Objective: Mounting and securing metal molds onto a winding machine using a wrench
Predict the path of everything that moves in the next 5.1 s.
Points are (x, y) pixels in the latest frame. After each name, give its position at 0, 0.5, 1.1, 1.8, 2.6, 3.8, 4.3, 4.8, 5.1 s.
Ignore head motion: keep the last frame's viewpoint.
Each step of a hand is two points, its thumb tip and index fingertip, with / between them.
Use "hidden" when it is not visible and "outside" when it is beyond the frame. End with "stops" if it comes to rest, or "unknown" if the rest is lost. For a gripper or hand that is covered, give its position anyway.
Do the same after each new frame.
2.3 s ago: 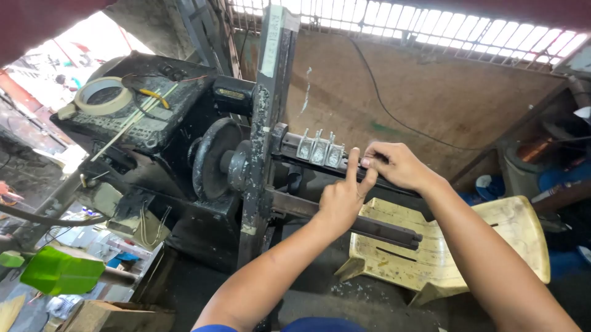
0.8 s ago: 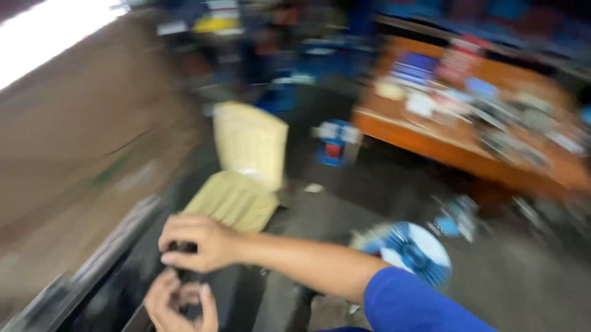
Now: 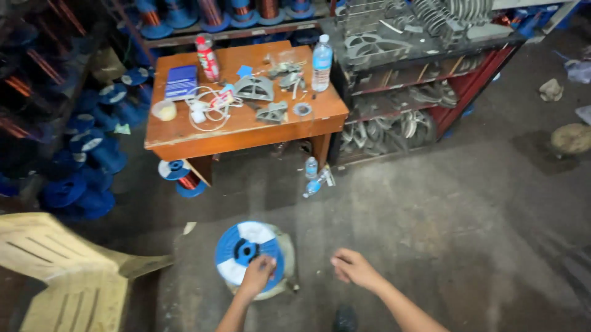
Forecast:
silver combination wrench: hidden hidden (224, 83) (240, 96) (243, 100) outside outside outside outside
large semicircular metal mold: (254, 89) (254, 89) (251, 91) (260, 83) (262, 69) hidden hidden hidden hidden
left hand: (275, 260)/(273, 268) (271, 140)/(270, 143) (259, 103)/(240, 109) (246, 102)/(244, 102) (256, 109)/(263, 115) outside outside outside outside
right hand: (332, 260)/(337, 266) (340, 188)/(337, 187) (264, 103)/(269, 95) (268, 89)/(276, 87) (252, 102)/(244, 101) outside outside outside outside

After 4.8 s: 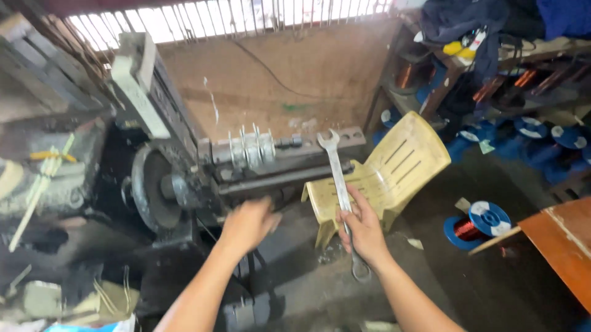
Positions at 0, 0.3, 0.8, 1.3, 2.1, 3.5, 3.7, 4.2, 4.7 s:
silver combination wrench: (344, 201) (337, 190) (324, 191) (327, 194) (332, 188) (354, 184) (337, 192) (330, 192) (341, 185)
left hand: (274, 220)/(269, 212) (297, 156)/(292, 130) (292, 144)/(287, 138) (293, 141)/(288, 136) (298, 138)/(292, 134) (298, 142)/(288, 138) stops
right hand: (344, 211)/(346, 186) (335, 203)/(342, 176) (328, 206)/(332, 177) (331, 207)/(332, 178) (328, 202)/(331, 173) (346, 202)/(364, 174) (334, 210)/(342, 178) (328, 209)/(333, 178) (337, 202)/(346, 174)

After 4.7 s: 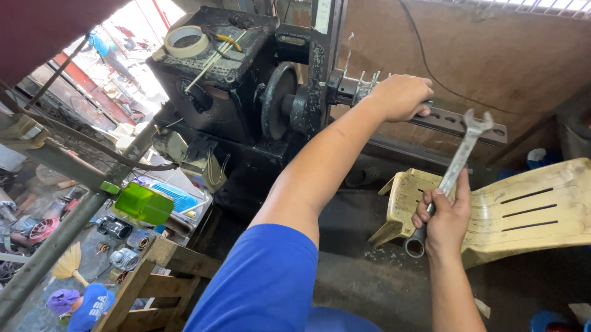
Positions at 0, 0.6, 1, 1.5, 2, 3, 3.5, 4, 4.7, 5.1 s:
silver combination wrench: (449, 180) (441, 180) (440, 179) (429, 182) (456, 180) (440, 180) (434, 179) (438, 176) (408, 227) (393, 274)
winding machine rotating frame with arms: (317, 92) (317, 92) (317, 92) (317, 92) (317, 92) (317, 92) (317, 92) (317, 92) (310, 104) (315, 104)
left hand: (426, 112)/(420, 104) (425, 111)/(421, 102) (426, 112)/(421, 103) (425, 111)/(416, 105) (427, 112)/(418, 107) (423, 108)/(417, 106) (420, 117)/(416, 105) (424, 113)/(409, 106) (317, 181)/(297, 163) (310, 187)/(300, 187)
right hand: (437, 191)/(465, 169) (433, 190)/(457, 165) (431, 189)/(455, 165) (424, 194)/(441, 167) (443, 188)/(475, 173) (434, 186)/(458, 164) (423, 187)/(451, 167) (429, 181)/(459, 161) (396, 241)/(419, 222) (384, 288)/(400, 267)

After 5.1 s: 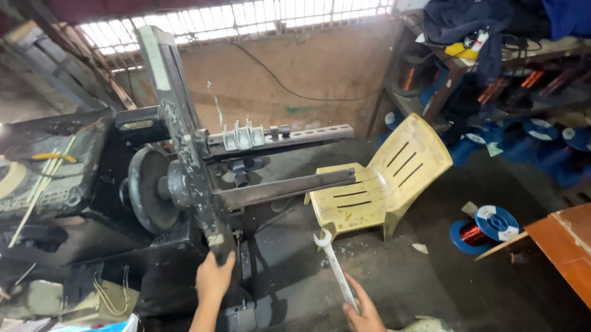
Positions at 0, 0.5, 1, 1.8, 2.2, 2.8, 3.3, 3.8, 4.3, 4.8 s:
silver combination wrench: (344, 286) (366, 288) (358, 265) (450, 299) outside outside outside hidden hidden hidden
winding machine rotating frame with arms: (196, 171) (193, 185) (169, 167) hidden hidden hidden hidden hidden hidden hidden
left hand: (232, 253)/(223, 257) (146, 227)/(186, 224) (97, 106)/(121, 109) (397, 254)/(402, 255) (413, 321)/(405, 329) outside outside outside unknown
right hand: (343, 304)/(346, 275) (366, 308)/(371, 281) (356, 281)/(362, 252) (428, 314)/(442, 290) outside outside outside unknown

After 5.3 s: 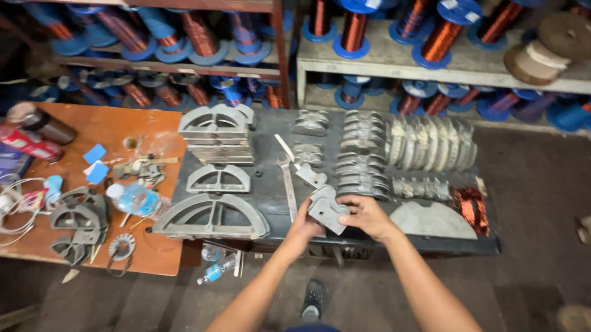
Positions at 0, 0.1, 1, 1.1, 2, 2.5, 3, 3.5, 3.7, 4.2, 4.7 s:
small grooved metal mold: (329, 215) (309, 219) outside outside hidden hidden hidden hidden hidden hidden hidden
small grooved metal mold: (324, 203) (305, 205) outside outside outside outside outside outside outside outside outside
small grooved metal mold: (320, 195) (301, 197) outside outside outside outside hidden outside outside outside hidden
left hand: (327, 228)/(313, 192) (296, 214)/(289, 193) outside outside outside outside unknown
right hand: (338, 220)/(336, 200) (319, 229)/(320, 203) outside outside unknown

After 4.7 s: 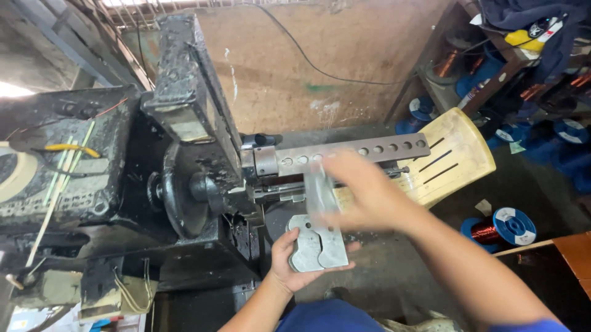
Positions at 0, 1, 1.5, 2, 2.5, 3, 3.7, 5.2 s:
small grooved metal mold: (319, 192) (284, 156) stops
small grooved metal mold: (331, 245) (319, 234) (306, 151) (306, 154) (302, 156) stops
small grooved metal mold: (304, 244) (300, 236) (328, 241) (328, 237) (336, 231) (344, 196) (328, 151) (318, 155)
left hand: (297, 230)/(332, 221) (308, 214)/(327, 210) (308, 221)/(331, 211) (313, 219)/(329, 207) (322, 214)/(337, 202) (332, 192)/(332, 161) (333, 223)/(332, 196) (296, 227)/(300, 199)
right hand: (314, 219)/(307, 169) (325, 260)/(301, 193) (308, 188)/(305, 119) (314, 188)/(302, 123) (307, 194)/(296, 112) (353, 221)/(340, 173) (330, 174)/(323, 126) (322, 177)/(332, 111)

